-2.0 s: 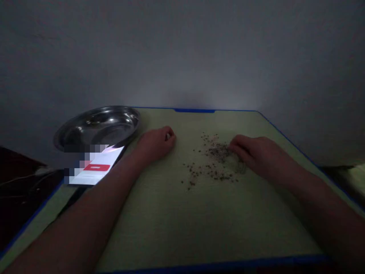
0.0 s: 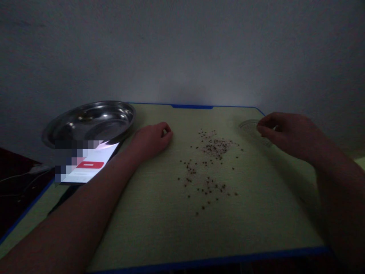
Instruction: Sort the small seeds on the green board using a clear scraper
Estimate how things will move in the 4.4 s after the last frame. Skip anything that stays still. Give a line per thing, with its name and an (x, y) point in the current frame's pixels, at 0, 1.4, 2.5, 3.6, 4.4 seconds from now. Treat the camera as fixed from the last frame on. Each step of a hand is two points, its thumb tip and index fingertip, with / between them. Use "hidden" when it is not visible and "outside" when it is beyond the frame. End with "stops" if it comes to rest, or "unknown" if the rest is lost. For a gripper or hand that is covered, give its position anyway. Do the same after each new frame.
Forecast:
clear plastic protractor scraper: (254, 129) (255, 130) (222, 192) (212, 168) (207, 195)
right hand: (259, 129)/(258, 131) (254, 128)/(255, 135) (227, 196)/(238, 200) (215, 169)/(219, 173) (209, 199)/(210, 204)

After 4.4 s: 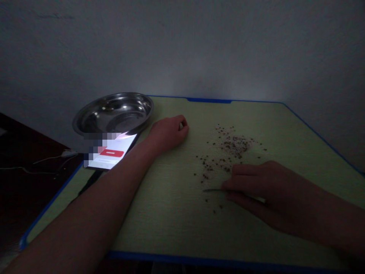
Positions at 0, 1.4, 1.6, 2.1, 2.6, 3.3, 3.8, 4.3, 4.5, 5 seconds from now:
clear plastic protractor scraper: (225, 192) (228, 243) (230, 244) (228, 213) (216, 173) (218, 137) (189, 139) (195, 174) (199, 171) (236, 159)
left hand: (188, 128)/(185, 128) (187, 128)/(185, 127) (186, 128)/(185, 127) (186, 128)/(185, 128) (186, 128)/(184, 129) (186, 121)/(184, 123) (178, 103)/(179, 106) (184, 109)/(184, 115) (187, 113)/(187, 118) (191, 121)/(190, 124)
right hand: (228, 196)/(228, 201) (230, 244)/(222, 243) (233, 248)/(224, 246) (221, 209)/(215, 209) (216, 167)/(210, 165) (215, 128)/(214, 133) (183, 131)/(181, 131) (190, 164)/(185, 166) (196, 163)/(192, 164) (232, 151)/(229, 155)

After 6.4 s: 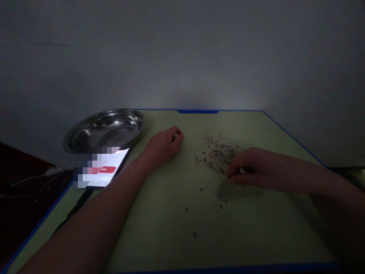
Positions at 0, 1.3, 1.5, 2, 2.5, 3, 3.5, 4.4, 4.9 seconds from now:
clear plastic protractor scraper: (240, 190) (223, 177) (220, 179) (215, 180) (198, 195) (206, 216) (222, 188) (229, 252) (257, 160)
right hand: (229, 183)/(230, 187) (218, 168)/(220, 174) (215, 168)/(216, 173) (211, 171)/(212, 176) (202, 193)/(204, 197) (217, 214)/(216, 231) (218, 182)/(215, 183) (226, 253)/(226, 248) (256, 155)/(256, 159)

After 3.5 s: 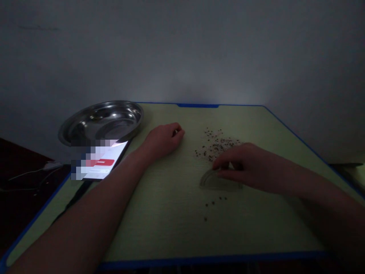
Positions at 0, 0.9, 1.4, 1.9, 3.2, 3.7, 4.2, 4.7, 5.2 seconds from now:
clear plastic protractor scraper: (221, 180) (227, 241) (257, 153) (251, 179) (239, 181) (245, 193) (249, 190) (246, 198) (245, 201)
right hand: (217, 175)/(214, 176) (224, 242)/(224, 237) (256, 148)/(256, 152) (242, 174)/(239, 174) (234, 177)/(237, 179) (240, 188)/(241, 187) (243, 185)/(245, 184) (241, 192)/(242, 191) (241, 199)/(245, 200)

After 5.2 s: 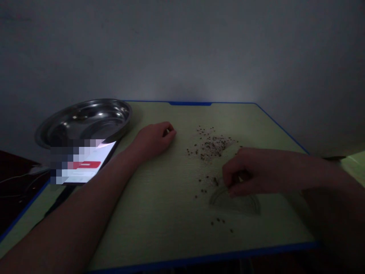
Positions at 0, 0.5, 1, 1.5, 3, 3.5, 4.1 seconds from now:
clear plastic protractor scraper: (234, 201) (239, 214) (234, 232) (238, 211) (225, 170) (223, 174) (232, 188)
right hand: (230, 199)/(234, 199) (235, 208)/(238, 207) (228, 226)/(230, 222) (233, 212)/(238, 211) (220, 167)/(225, 170) (218, 171)/(222, 174) (224, 183)/(231, 186)

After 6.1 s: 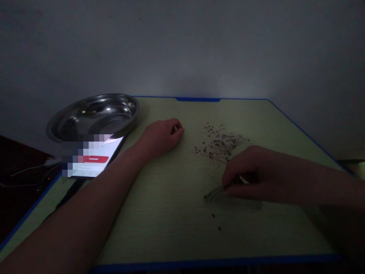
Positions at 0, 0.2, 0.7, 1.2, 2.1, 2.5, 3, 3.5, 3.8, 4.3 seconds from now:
clear plastic protractor scraper: (234, 198) (233, 198) (237, 198) (237, 192) (235, 194) (236, 199) (235, 195) (224, 194) (226, 184) (230, 191)
right hand: (227, 197)/(229, 198) (227, 194)/(229, 196) (230, 192)/(233, 196) (232, 184)/(238, 189) (229, 190)/(233, 193) (228, 192)/(230, 196) (225, 190)/(226, 193) (218, 191)/(217, 192) (220, 179)/(220, 182) (222, 187)/(223, 190)

